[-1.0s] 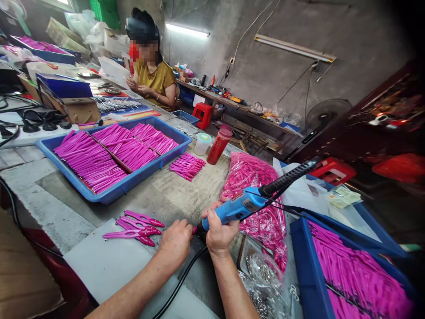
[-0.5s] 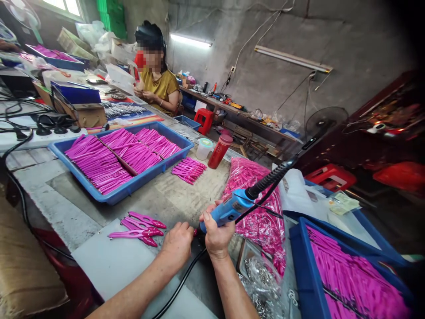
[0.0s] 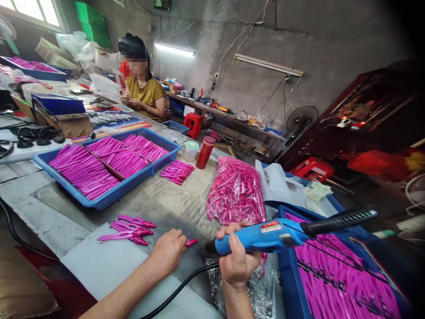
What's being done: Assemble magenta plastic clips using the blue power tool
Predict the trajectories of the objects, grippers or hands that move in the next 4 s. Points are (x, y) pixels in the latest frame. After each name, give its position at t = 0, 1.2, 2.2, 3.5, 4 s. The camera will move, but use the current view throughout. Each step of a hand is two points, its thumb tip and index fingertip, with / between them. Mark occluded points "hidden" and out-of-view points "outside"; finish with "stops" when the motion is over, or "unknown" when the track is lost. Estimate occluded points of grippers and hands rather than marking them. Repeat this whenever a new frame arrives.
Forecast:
blue corded power screwdriver: (260, 237) (248, 238) (235, 222) (206, 200) (266, 248)
magenta plastic clip: (189, 243) (192, 244) (192, 244) hidden (161, 226)
right hand: (232, 231)/(243, 225) (228, 234)/(238, 227) (216, 219)/(226, 213) (193, 208)/(200, 206) (237, 240)/(248, 235)

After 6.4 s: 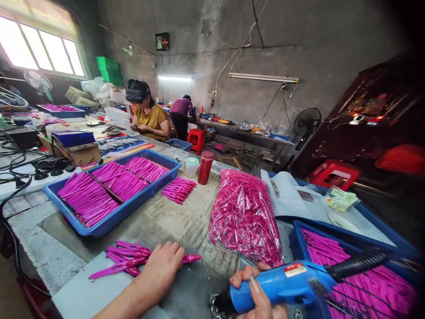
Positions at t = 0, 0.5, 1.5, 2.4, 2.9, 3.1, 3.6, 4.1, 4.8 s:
blue corded power screwdriver: (282, 285) (281, 285) (278, 284) (272, 281) (232, 244) (227, 239) (225, 238) (212, 236) (251, 255)
magenta plastic clip: (188, 259) (185, 279) (190, 265) (191, 265) (192, 267) (192, 266) (192, 267) (192, 264) (191, 260)
left hand: (179, 259)/(180, 261) (179, 285)/(180, 283) (183, 269)/(182, 275) (185, 269)/(184, 275) (185, 271)/(186, 277) (186, 270)/(187, 275) (186, 271)/(188, 276) (182, 274)/(189, 276) (184, 263)/(184, 270)
right hand: (253, 275)/(261, 268) (255, 277)/(262, 269) (254, 275)/(260, 266) (245, 273)/(254, 265) (209, 244)/(220, 235) (206, 240)/(217, 232) (204, 239)/(214, 232) (189, 241)/(199, 233) (223, 251)/(236, 244)

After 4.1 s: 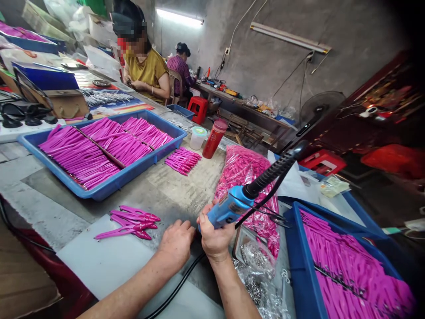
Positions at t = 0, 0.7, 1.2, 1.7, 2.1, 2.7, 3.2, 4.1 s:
blue corded power screwdriver: (226, 209) (272, 231) (269, 231) (272, 231) (272, 233) (268, 231) (252, 213) (229, 196)
left hand: (186, 237)/(192, 238) (188, 228)/(187, 234) stops
right hand: (202, 212)/(211, 205) (242, 226)/(254, 219) (244, 226)/(253, 218) (246, 227)/(254, 220) (248, 227)/(255, 221) (245, 226)/(251, 222) (231, 210)/(240, 204) (210, 199)/(218, 198)

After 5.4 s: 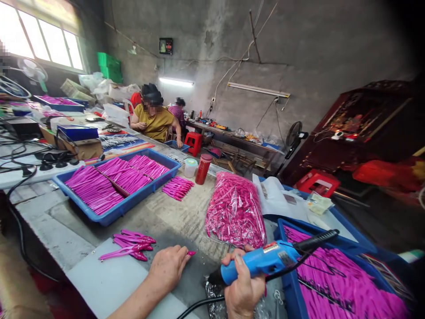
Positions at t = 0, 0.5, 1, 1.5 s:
magenta plastic clip: (190, 253) (183, 261) (171, 257) (152, 228)
left hand: (187, 255)/(184, 262) (175, 265)/(177, 268) (165, 262)/(164, 264) (152, 232)/(146, 237)

